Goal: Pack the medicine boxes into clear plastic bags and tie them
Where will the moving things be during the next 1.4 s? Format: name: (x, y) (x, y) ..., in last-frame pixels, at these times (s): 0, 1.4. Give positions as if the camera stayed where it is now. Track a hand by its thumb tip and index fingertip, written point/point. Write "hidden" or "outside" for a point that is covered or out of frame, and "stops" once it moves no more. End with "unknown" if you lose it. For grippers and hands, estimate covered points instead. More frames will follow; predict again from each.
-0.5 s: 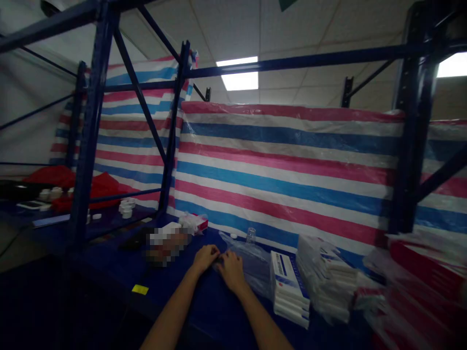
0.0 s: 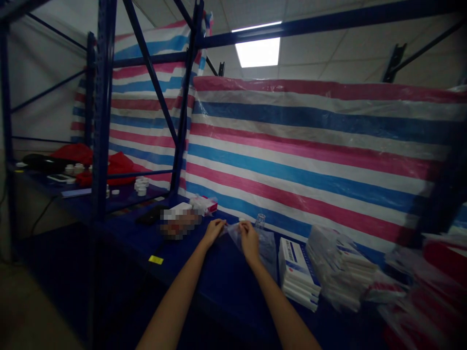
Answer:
clear plastic bag: (252, 245) (240, 228)
left hand: (225, 221)/(228, 229) (227, 222)/(225, 219)
right hand: (241, 224)/(238, 225) (260, 234)/(252, 224)

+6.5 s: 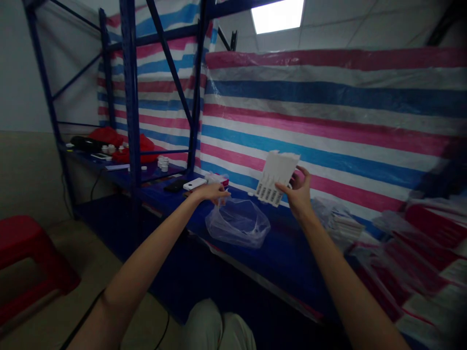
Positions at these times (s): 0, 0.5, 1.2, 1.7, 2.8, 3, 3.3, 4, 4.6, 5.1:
clear plastic bag: (237, 222) (237, 223) (238, 224) (242, 223) (245, 215) (246, 215) (247, 217) (250, 223) stops
stack of white and blue medicine boxes: (277, 178) (234, 200) (238, 221) (244, 224) (241, 226) (242, 225) (246, 227) (250, 230) (250, 230) (249, 224)
right hand: (276, 185)/(296, 168) (238, 215)/(242, 192) (240, 209)/(237, 200) (271, 233)/(261, 215) (250, 196)/(249, 181) (246, 189)/(243, 188) (253, 189)/(246, 196) (259, 201)/(256, 207) (263, 206)/(254, 198) (261, 220)/(265, 204)

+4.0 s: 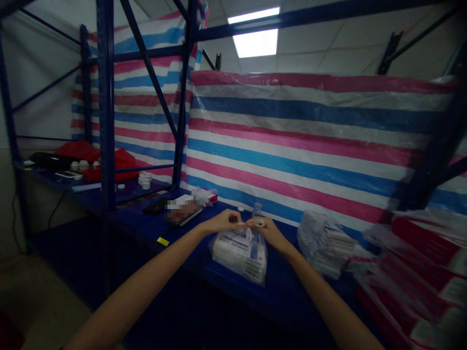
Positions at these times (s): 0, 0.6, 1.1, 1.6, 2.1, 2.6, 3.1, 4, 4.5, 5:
clear plastic bag: (240, 252) (242, 248) (239, 248) (240, 251) (276, 245) (291, 235) stops
stack of white and blue medicine boxes: (240, 256) (240, 256) (239, 249) (241, 252) (276, 245) (291, 237) stops
left hand: (247, 227)/(242, 226) (242, 216)/(242, 223) (222, 219)/(228, 219) (230, 223)/(232, 213) (247, 221)/(247, 219) (247, 224)/(247, 225) (237, 228)/(247, 224) (232, 225)/(241, 226) (232, 226)/(239, 228) (232, 225)/(238, 227)
right hand: (249, 221)/(246, 227) (254, 224)/(244, 216) (252, 242)/(256, 222) (234, 256)/(236, 222) (274, 233)/(282, 217) (270, 222)/(268, 210) (249, 232)/(246, 223) (260, 237)/(253, 230) stops

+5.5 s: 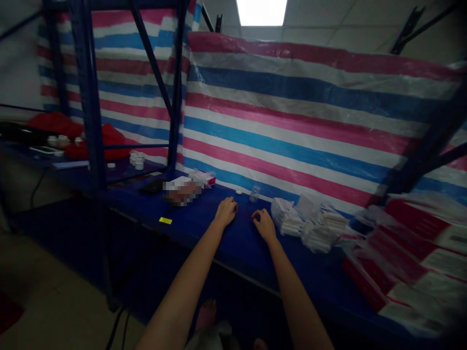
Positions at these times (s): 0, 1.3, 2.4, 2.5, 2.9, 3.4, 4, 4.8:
clear plastic bag: (287, 217) (287, 217) (285, 216) (286, 217) (285, 218) (259, 222) (255, 226) (248, 219)
stack of white and blue medicine boxes: (287, 219) (287, 219) (287, 217) (288, 218) (286, 220) (261, 225) (255, 227) (255, 227)
left hand: (233, 210)/(237, 211) (238, 209)/(240, 212) (232, 208)/(237, 207) (233, 209)/(238, 210) (234, 213)/(238, 216) (260, 207)/(259, 199) (240, 201)/(244, 199) (243, 227)/(246, 228)
right hand: (256, 218)/(253, 217) (250, 220)/(244, 220) (285, 204)/(285, 197) (289, 205)/(291, 202) (288, 207)/(288, 205) unknown

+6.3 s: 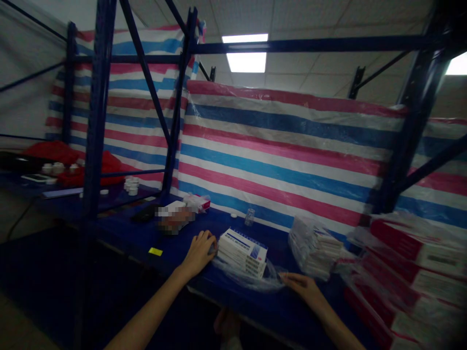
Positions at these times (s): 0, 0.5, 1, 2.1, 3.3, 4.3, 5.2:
clear plastic bag: (247, 270) (247, 274) (243, 258) (237, 230) (235, 248) (241, 244) (259, 264)
stack of white and blue medicine boxes: (242, 253) (243, 257) (250, 234) (284, 251) stops
left hand: (213, 250)/(216, 245) (224, 234)/(226, 233) (224, 238)/(228, 235) (236, 226)/(238, 221) (240, 231)/(245, 227) (220, 225)/(222, 220) (258, 279)/(261, 277)
right hand: (284, 278)/(279, 274) (236, 266)/(236, 227) (246, 241)/(255, 207) (263, 240)/(263, 230) (251, 263)/(252, 247) (273, 227)/(273, 232) (277, 289)/(266, 268)

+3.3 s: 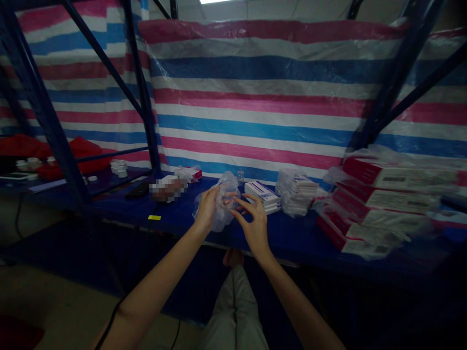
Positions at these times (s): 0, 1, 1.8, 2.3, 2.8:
clear plastic bag: (219, 202) (228, 200) (243, 211) (237, 207) (210, 215)
left hand: (222, 188)/(228, 185) (203, 186)/(208, 183) (241, 222)/(246, 221) (196, 203)/(193, 209) unknown
right hand: (234, 211)/(234, 199) (257, 182)/(257, 185) (259, 226)/(248, 213) (283, 222)/(269, 211) (244, 232)/(230, 223)

